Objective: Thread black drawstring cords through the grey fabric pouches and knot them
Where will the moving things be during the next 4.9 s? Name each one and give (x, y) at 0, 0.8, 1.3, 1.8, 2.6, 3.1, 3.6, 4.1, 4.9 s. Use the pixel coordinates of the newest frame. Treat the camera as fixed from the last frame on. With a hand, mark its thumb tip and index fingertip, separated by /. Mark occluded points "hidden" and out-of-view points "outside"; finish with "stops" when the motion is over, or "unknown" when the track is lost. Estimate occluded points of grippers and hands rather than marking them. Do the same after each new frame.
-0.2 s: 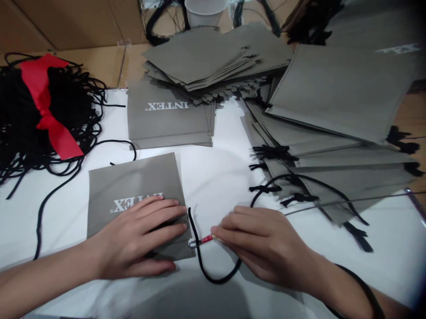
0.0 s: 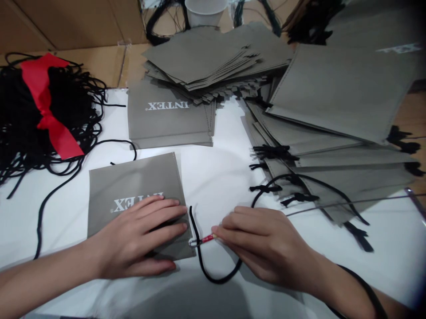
black drawstring cord: (254, 200) (253, 200) (251, 203) (247, 207) (249, 205) (247, 207) (247, 210) (247, 212) (251, 209)
long wire threading needle with red tip: (300, 212) (299, 209) (298, 212) (302, 226) (309, 232) (305, 231) (305, 244) (306, 251) (277, 247)
left hand: (170, 259)/(185, 228) (170, 257)/(185, 228) (170, 259)/(184, 230) (169, 260)/(189, 237) (173, 256)/(190, 238) (173, 254)/(191, 239) (173, 253)/(187, 241) (172, 255)/(191, 240) (173, 258)/(192, 240)
right hand: (226, 236)/(213, 235) (225, 234)/(213, 233) (221, 237)/(211, 237) (230, 244)/(215, 246) (223, 247)/(211, 250) (230, 247)/(212, 243) (225, 254)/(209, 252) (216, 265)/(211, 274) (268, 244)/(254, 258)

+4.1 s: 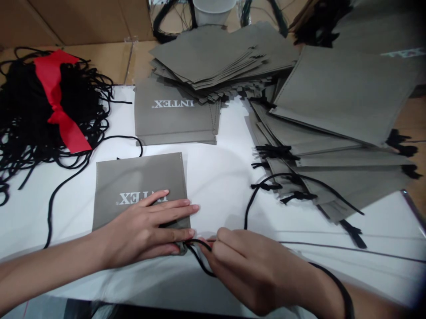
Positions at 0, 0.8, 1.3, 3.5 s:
grey INTEX fabric pouch: (142, 206) (141, 206) (141, 207) (160, 207)
black drawstring cord: (248, 207) (252, 205) hidden (244, 184)
long wire threading needle with red tip: (303, 244) (276, 241) hidden (215, 238)
left hand: (175, 246)/(194, 233) (177, 249)/(195, 233) (172, 239)/(195, 234) (187, 232)/(210, 225)
right hand: (218, 256)/(213, 264) (267, 238)/(253, 251) unknown

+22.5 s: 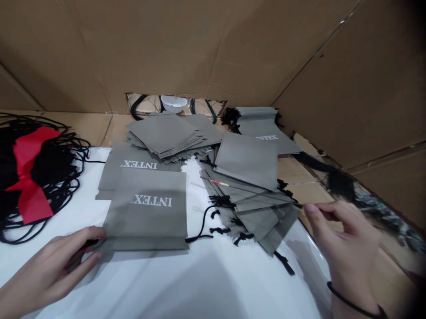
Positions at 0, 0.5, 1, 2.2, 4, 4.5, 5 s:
grey INTEX fabric pouch: hidden hidden (133, 225) hidden (104, 287) (104, 287) (112, 282)
black drawstring cord: hidden hidden (198, 228) (194, 253) (169, 273) (172, 274) (175, 258)
long wire threading needle with red tip: (286, 201) (297, 202) (311, 207) (311, 209) (268, 223) stops
right hand: (305, 204)/(312, 214) (312, 206)/(316, 215) (323, 208)/(324, 219) (318, 212)/(320, 221) (276, 224)/(286, 229) unknown

